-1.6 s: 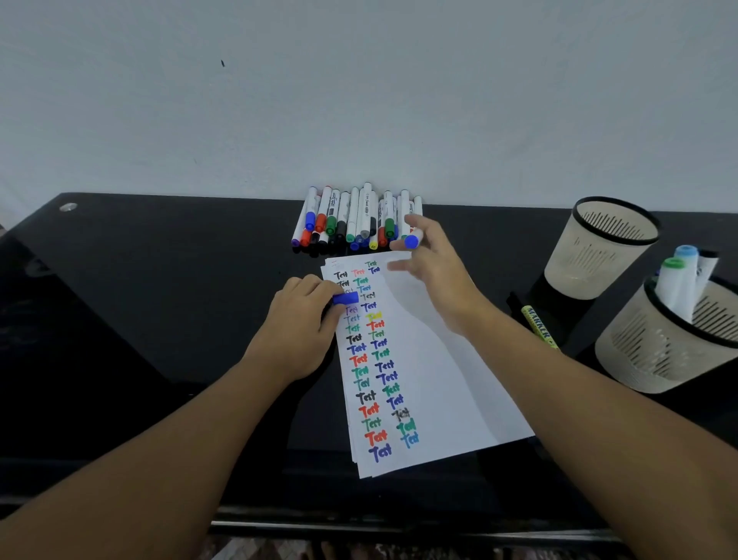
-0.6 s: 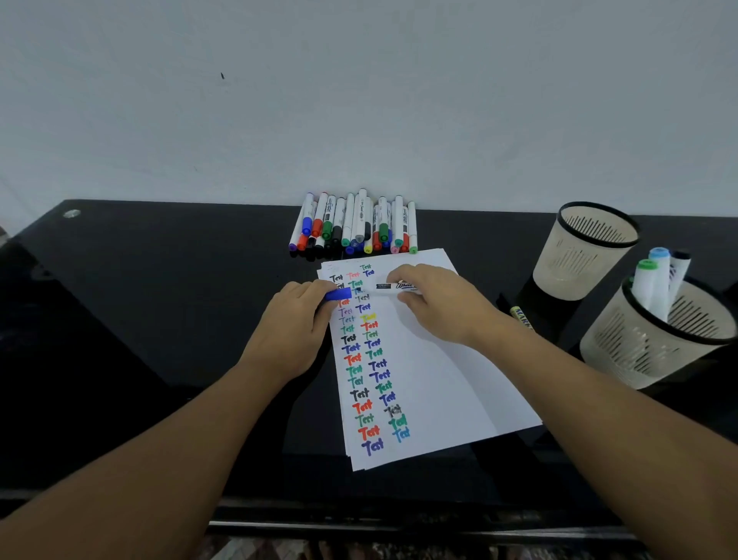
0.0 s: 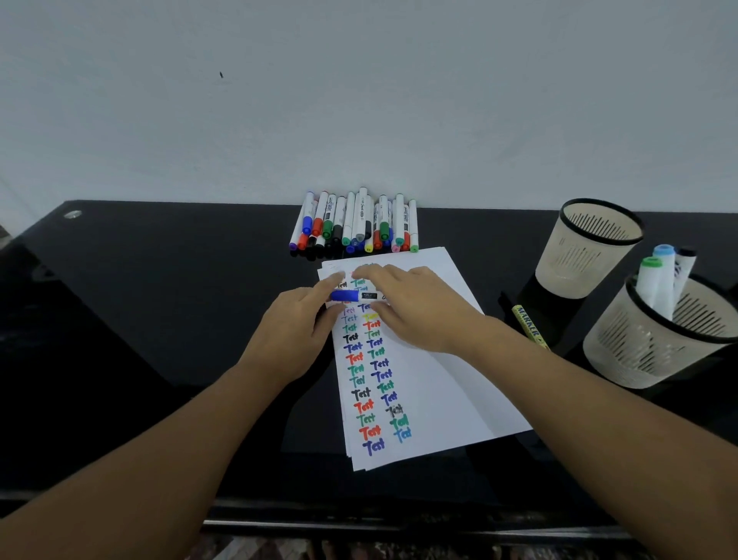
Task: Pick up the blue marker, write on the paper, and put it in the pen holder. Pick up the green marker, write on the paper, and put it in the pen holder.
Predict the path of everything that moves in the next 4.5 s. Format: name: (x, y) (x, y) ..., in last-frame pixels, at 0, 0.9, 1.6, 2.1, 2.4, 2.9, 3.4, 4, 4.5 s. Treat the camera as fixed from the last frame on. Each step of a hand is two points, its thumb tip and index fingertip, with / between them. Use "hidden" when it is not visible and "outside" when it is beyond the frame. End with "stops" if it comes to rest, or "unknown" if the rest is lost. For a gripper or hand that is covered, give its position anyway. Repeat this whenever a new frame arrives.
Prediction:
blue marker: (374, 296) (425, 275) outside (697, 281) (664, 300) stops
blue marker cap: (344, 296) (420, 248) (711, 288) hidden hidden hidden hidden hidden hidden
white marker with green ends: (414, 225) (414, 225) (414, 225) (414, 225) (414, 225) (414, 225) (416, 225) (421, 223) (445, 225)
white marker cap with green tip: (414, 244) (414, 244) (414, 244) (414, 244) (414, 244) (414, 244) (420, 244) (433, 234) (445, 224)
left hand: (340, 304)/(338, 265) (361, 324)/(341, 282) (383, 340)/(357, 291) (384, 341)/(357, 291) (384, 339)/(357, 290) (380, 333)/(356, 294) stops
right hand: (369, 298)/(354, 268) (424, 284)/(395, 267) outside (703, 249)/(717, 244) (534, 234)/(537, 233) (423, 260)/(414, 237) (413, 250)/(416, 244) (430, 244)/(422, 242) (442, 226)/(441, 216)

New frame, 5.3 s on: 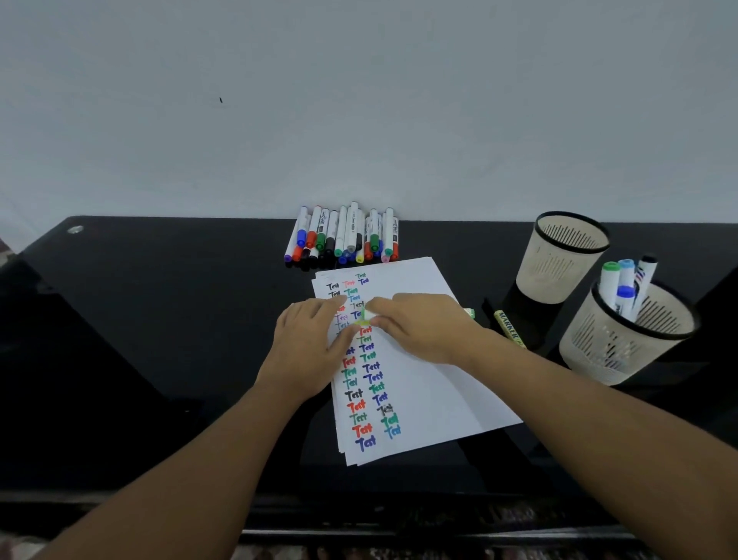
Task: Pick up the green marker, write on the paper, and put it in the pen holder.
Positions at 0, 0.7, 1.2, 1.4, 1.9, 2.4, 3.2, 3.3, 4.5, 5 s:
white marker with green ends: (415, 313) (390, 276) (399, 245) (409, 254) (407, 265) (401, 268) (406, 266) (407, 266) (407, 265) (417, 269)
white marker cap with green tip: (369, 313) (338, 316) (342, 319) (342, 317) stops
left hand: (355, 324)/(341, 294) (339, 320)/(332, 305) (350, 322)/(344, 284) (345, 318)/(342, 291) (341, 316)/(342, 291) stops
right hand: (372, 315)/(365, 304) (406, 298)/(380, 296) (385, 255)/(384, 259) (380, 255)/(374, 267) (374, 271)/(374, 276) (371, 275)/(372, 277) (376, 273)/(376, 276) (376, 273)/(375, 276) (380, 271)/(380, 275) (392, 261)/(386, 256)

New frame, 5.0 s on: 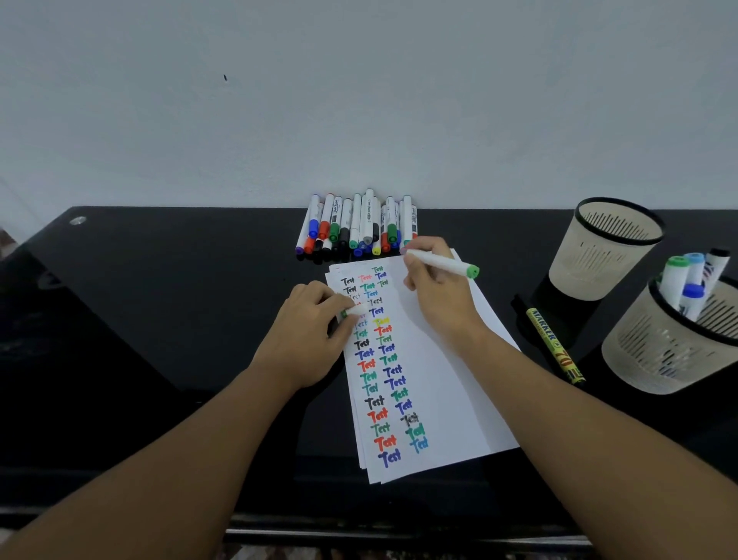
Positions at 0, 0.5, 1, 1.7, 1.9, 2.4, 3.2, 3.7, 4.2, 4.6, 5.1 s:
white marker with green ends: (439, 262) (425, 275) (408, 304) (386, 303) (385, 303) (412, 295) (524, 292) outside outside (680, 286) (680, 286)
white marker cap with green tip: (356, 311) (353, 306) (355, 304) (363, 304) (367, 296) (408, 303) (500, 319) outside hidden hidden hidden
left hand: (354, 316)/(353, 301) (348, 313)/(349, 298) (346, 309)/(347, 290) (356, 322)/(352, 279) (355, 321)/(351, 277) (363, 323)/(350, 289) (402, 366)/(380, 318) (407, 379)/(381, 315) (408, 378)/(380, 317) (394, 345)/(369, 295) (387, 339)/(368, 298)
right hand: (413, 254)/(407, 249) (420, 268)/(400, 241) (408, 307)/(396, 292) (379, 311)/(371, 281) (383, 307)/(372, 281) (404, 294)/(381, 258) (525, 291)/(528, 279) outside (737, 248)/outside (517, 245)/(514, 244) (438, 248)/(399, 229)

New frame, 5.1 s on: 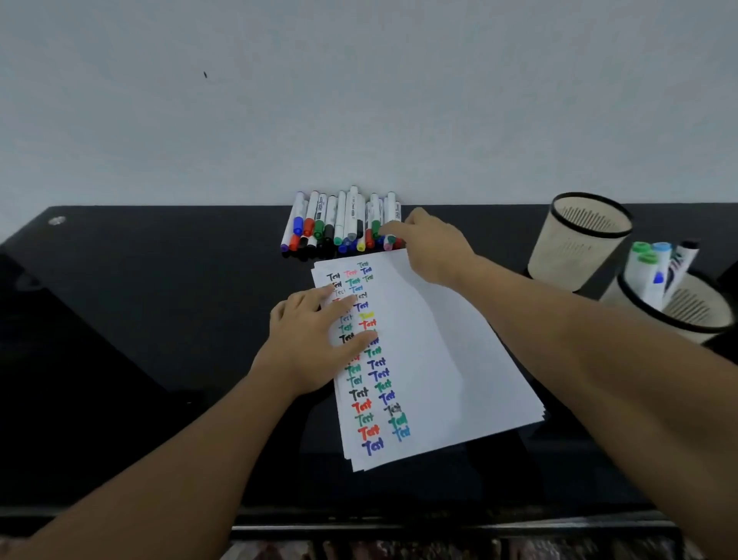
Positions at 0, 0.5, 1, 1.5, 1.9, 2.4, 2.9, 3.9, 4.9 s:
white marker with teal-green ends: (391, 210) (408, 211) (415, 250) (423, 296) (412, 305) (397, 285) (419, 258) (409, 262) (415, 261)
white marker cap with teal-green tip: hidden hidden hidden (372, 299) (363, 311) (340, 308) (351, 305) (345, 301) (345, 301)
left hand: (370, 332)/(352, 293) (370, 329)/(353, 292) (368, 325)/(347, 288) (352, 315)/(340, 278) (349, 323)/(354, 300) (340, 311)/(341, 275) (342, 322)/(368, 297) (352, 321)/(357, 300) (352, 322)/(357, 299)
right hand: (421, 243)/(383, 226) (407, 239)/(395, 236) (385, 264)/(361, 227) (378, 298)/(381, 288) (368, 310)/(365, 295) (410, 275)/(381, 260) (391, 257)/(386, 266) (379, 268)/(380, 276) (385, 267)/(387, 276)

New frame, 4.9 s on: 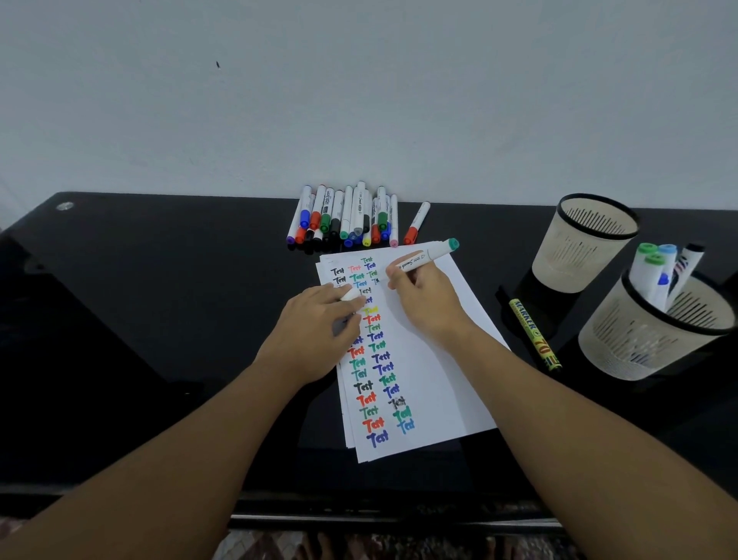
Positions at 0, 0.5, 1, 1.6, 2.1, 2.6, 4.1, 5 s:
white marker with teal-green ends: (421, 257) (423, 257) (423, 257) (435, 256) (403, 263) (394, 291) (435, 305) (599, 259)
white marker cap with teal-green tip: (351, 294) (352, 294) (351, 295) (348, 301) (348, 300) (349, 293) (420, 259) (560, 306)
left hand: (356, 315)/(362, 293) (356, 315)/(363, 294) (356, 313)/(362, 292) (356, 306)/(345, 274) (345, 304)/(347, 289) (340, 299)/(342, 284) (373, 320)/(353, 282) (403, 379)/(381, 313)
right hand: (391, 262)/(392, 271) (393, 261)/(395, 270) (395, 261)/(398, 269) (405, 253)/(401, 250) (410, 264)/(397, 228) (408, 291)/(396, 280) (429, 291)/(395, 282) (582, 270)/(585, 281)

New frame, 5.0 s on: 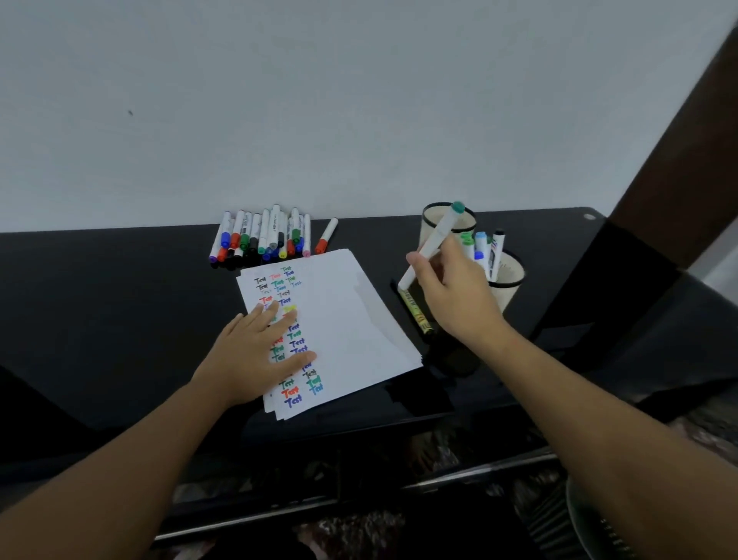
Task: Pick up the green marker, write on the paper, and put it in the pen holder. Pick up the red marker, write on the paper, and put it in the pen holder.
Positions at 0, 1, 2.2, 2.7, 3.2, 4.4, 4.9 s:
white marker with teal-green ends: (431, 245) hidden (479, 256) stops
red marker: (327, 236) (327, 236) (328, 234) (314, 264) (297, 303) (319, 252) (328, 268)
red marker cap: (321, 246) (321, 246) (328, 248) (309, 273) (284, 305) hidden (271, 309)
left hand: (310, 354)/(294, 309) (312, 354)/(295, 308) (284, 325)/(271, 296) (282, 321)/(268, 294) (271, 313)/(262, 286) (263, 318)/(280, 295) (276, 316)/(274, 286)
right hand: (414, 252)/(422, 260) (479, 234)/(490, 230) (339, 248)/(322, 243) (290, 254)/(281, 237) (283, 304)/(288, 301) (312, 259)/(311, 263) (305, 268)/(311, 281)

